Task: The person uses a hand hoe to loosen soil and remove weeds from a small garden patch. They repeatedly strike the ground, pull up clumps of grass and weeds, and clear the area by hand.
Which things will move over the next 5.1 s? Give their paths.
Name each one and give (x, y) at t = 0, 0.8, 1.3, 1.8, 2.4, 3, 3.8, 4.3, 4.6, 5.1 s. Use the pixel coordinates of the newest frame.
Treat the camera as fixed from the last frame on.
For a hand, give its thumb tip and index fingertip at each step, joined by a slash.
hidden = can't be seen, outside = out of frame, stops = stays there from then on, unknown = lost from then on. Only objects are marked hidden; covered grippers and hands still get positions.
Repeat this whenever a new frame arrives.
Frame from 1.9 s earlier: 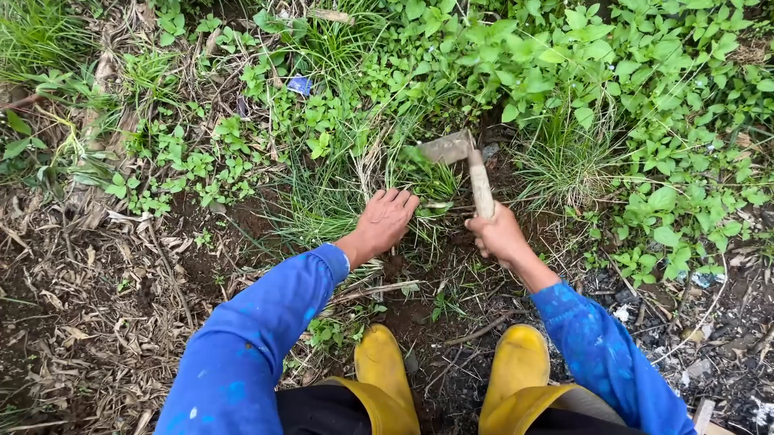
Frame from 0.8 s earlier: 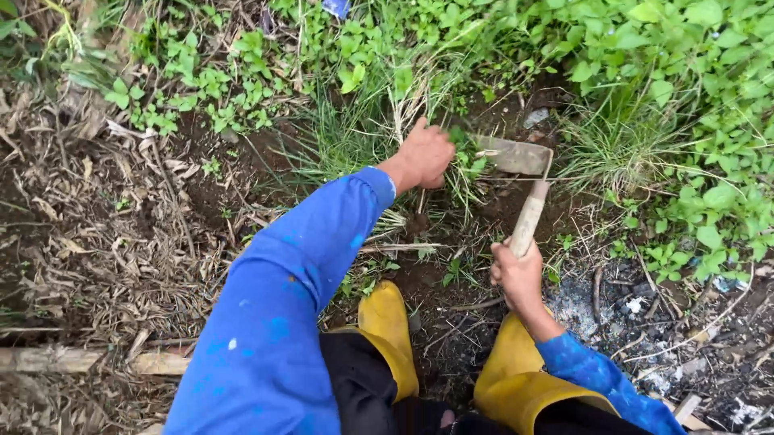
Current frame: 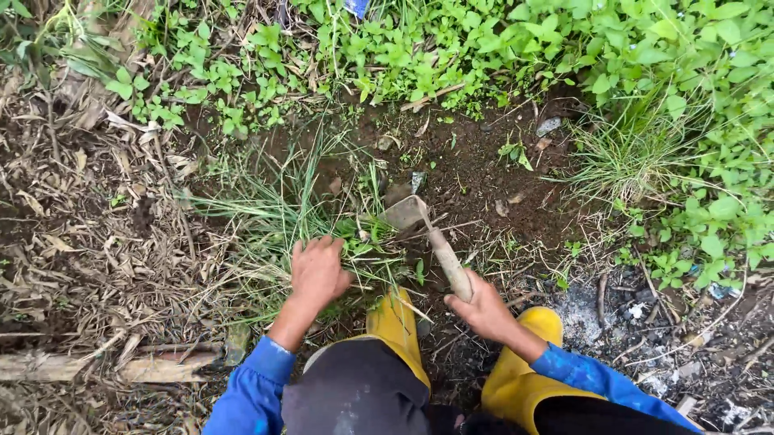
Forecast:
hand hoe with wooden handle: (435, 237) (587, 172) (636, 185) (677, 196) (661, 188) (611, 130) (580, 172) (609, 212) (698, 251) outside
clump of long-bladed grass: (308, 230) (297, 212) stops
left hand: (340, 275)/(342, 246) (392, 222)/(378, 212) (538, 151)/(528, 149) (589, 137)/(537, 106) (508, 150)/(510, 135) (510, 143)/(510, 147) (507, 149)/(503, 155) (561, 153)/(557, 157) (594, 183)/(606, 163) (634, 193)/(635, 183)
right hand: (447, 305)/(448, 288) (541, 235)/(554, 238) (589, 225)/(586, 234) (621, 229)/(618, 236) (602, 232)/(611, 231) (572, 186)/(577, 189) (550, 225)/(556, 225) (574, 262)/(580, 261) (638, 284)/(644, 286) (707, 271)/(716, 275)

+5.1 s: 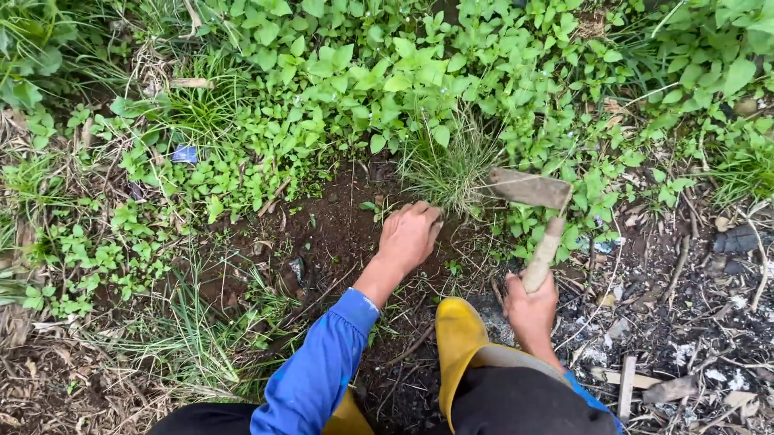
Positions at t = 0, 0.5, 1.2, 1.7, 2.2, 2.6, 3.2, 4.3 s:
hand hoe with wooden handle: (555, 227) (564, 218) (563, 208) (534, 201) (515, 221) (556, 189) (527, 189) (526, 190)
round tuft of thin grass: (452, 175) (452, 175) (452, 175) (452, 175) (446, 199) (432, 206) (425, 210) (425, 211)
left hand: (436, 226)/(439, 215) (457, 222)/(459, 195) (449, 215)/(452, 213) (451, 215)/(447, 219) (444, 235)/(440, 242) (409, 240)/(407, 235) (413, 249)/(410, 244) (408, 245)/(409, 252)
right hand: (511, 274)/(521, 274) (522, 271)/(529, 266) (521, 252)/(528, 250) (496, 248)/(499, 246) (490, 271)/(491, 269) (502, 233)/(509, 228) (491, 234)/(499, 234) (482, 237)/(493, 230)

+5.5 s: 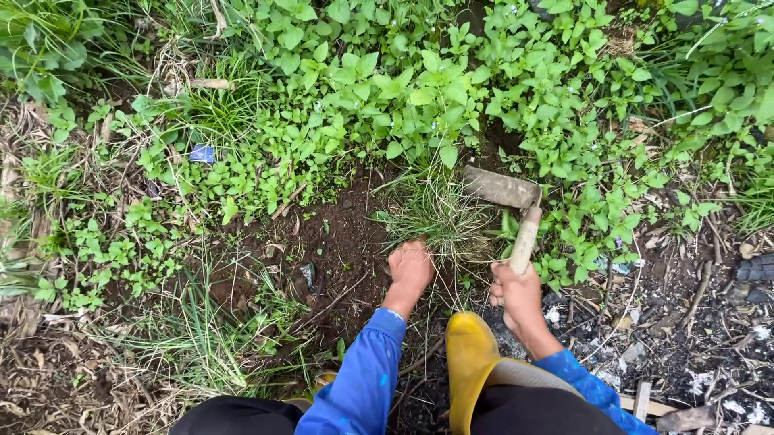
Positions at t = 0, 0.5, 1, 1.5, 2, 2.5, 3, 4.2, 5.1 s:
hand hoe with wooden handle: (532, 215) (532, 217) (549, 200) (532, 191) (505, 183) (492, 191) (502, 212) (504, 171) (498, 178)
right hand: (497, 265)/(501, 264) (494, 268)/(502, 268) (502, 247)/(510, 249) (489, 239)/(499, 240) (473, 235)/(483, 235) (469, 246)/(477, 245) (474, 267)/(480, 267) (489, 233)/(497, 220) (491, 243)/(499, 231)

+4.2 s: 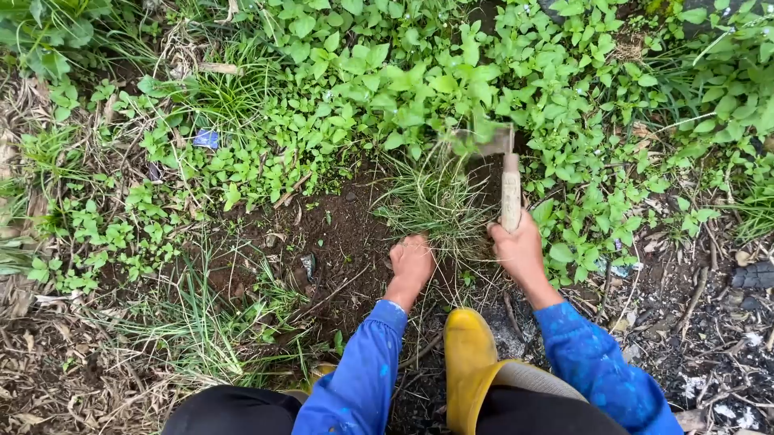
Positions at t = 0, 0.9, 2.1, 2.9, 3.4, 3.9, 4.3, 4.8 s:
hand hoe with wooden handle: (510, 167) (504, 174) (516, 197) (490, 199) (504, 232) (558, 253) (535, 259) (521, 232)
round tuft of thin grass: (434, 205) (435, 204) (442, 209) (437, 208) (434, 222) (451, 239) (444, 258) (402, 242)
left hand: (421, 255)/(421, 255) (419, 254)/(418, 248) (424, 253)/(423, 252) (436, 254)/(425, 245) (469, 257)/(512, 216) (435, 252)/(438, 222) (451, 275)/(451, 266) (401, 241)/(405, 233)
right hand: (493, 227)/(501, 215) (495, 238)/(502, 226) (489, 253)/(496, 251) (472, 263)/(480, 251) (476, 288)/(483, 284) (507, 292)/(515, 293) (497, 308)/(507, 309) (494, 287)/(508, 286)

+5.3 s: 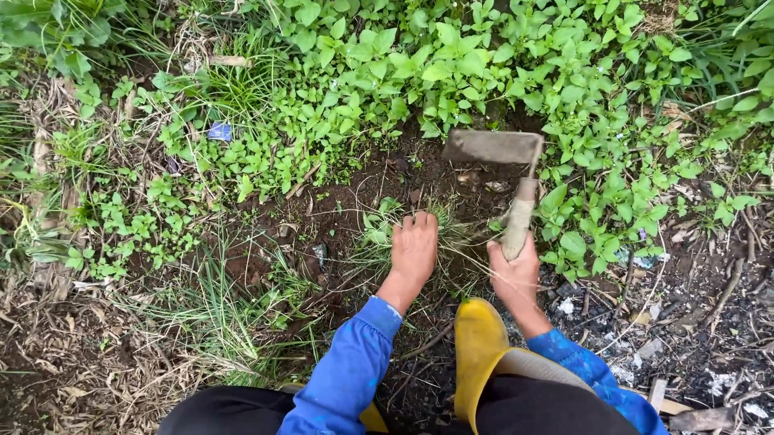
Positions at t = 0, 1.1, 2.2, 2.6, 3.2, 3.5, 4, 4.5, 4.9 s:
hand hoe with wooden handle: (526, 190) (545, 180) (518, 196) (495, 198) (377, 232) (326, 269) (391, 235) (541, 227) (611, 277)
round tuft of thin grass: (411, 236) (403, 247) (394, 213) (397, 243) (248, 311) (196, 370) (219, 356) (217, 342) hidden
left hand: (416, 240)/(430, 227) (422, 248)/(428, 237) (402, 226)/(383, 160) (396, 254)/(396, 225) (280, 311)/(275, 277) (217, 366)/(212, 316) (265, 312)/(263, 293) (395, 217)/(394, 217) (490, 207)/(484, 210)
right hand: (493, 244)/(503, 239) (500, 234)/(511, 234) (487, 253)/(495, 249) (473, 257)/(481, 252) (404, 285)/(414, 270) (365, 308)/(366, 294) (418, 290)/(425, 280) (517, 289)/(525, 286) (569, 319)/(574, 322)

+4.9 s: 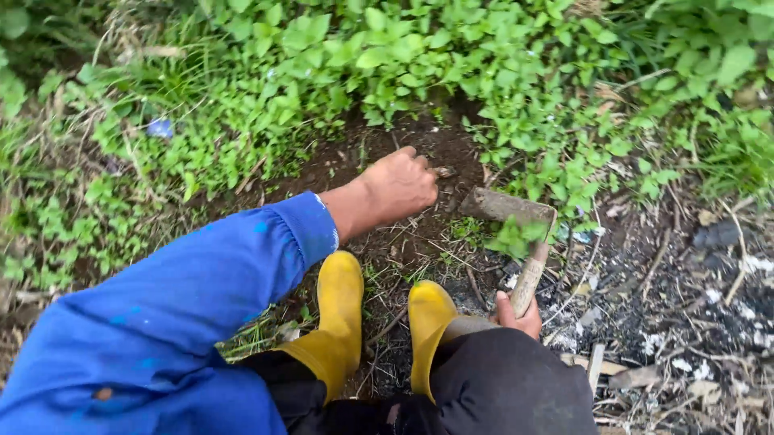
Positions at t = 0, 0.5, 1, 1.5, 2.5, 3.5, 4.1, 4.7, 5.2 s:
hand hoe with wooden handle: (538, 253) (622, 302) (632, 325) (573, 275) (567, 251) (611, 263) (619, 230) (592, 230) (587, 230)
broad-leaved weed sprig: (513, 239) (513, 239) (500, 201) (488, 204) (470, 174) (483, 126) (479, 164) (482, 162) (493, 185)
left hand: (418, 192)/(414, 195) (486, 229)/(526, 244) (499, 215)/(495, 211) (490, 227)/(482, 223) (465, 207)/(464, 201) (479, 149)/(485, 154) (465, 193)/(472, 196) (469, 194)/(476, 198) (513, 214)/(560, 205)
right hand: (500, 294)/(507, 297) (562, 317)/(558, 329) (567, 331)/(567, 340) (520, 303)/(519, 310) (514, 281)/(517, 284) (544, 286)/(549, 288) (554, 251)/(560, 250) (533, 259)/(538, 261) (529, 259)/(535, 260)

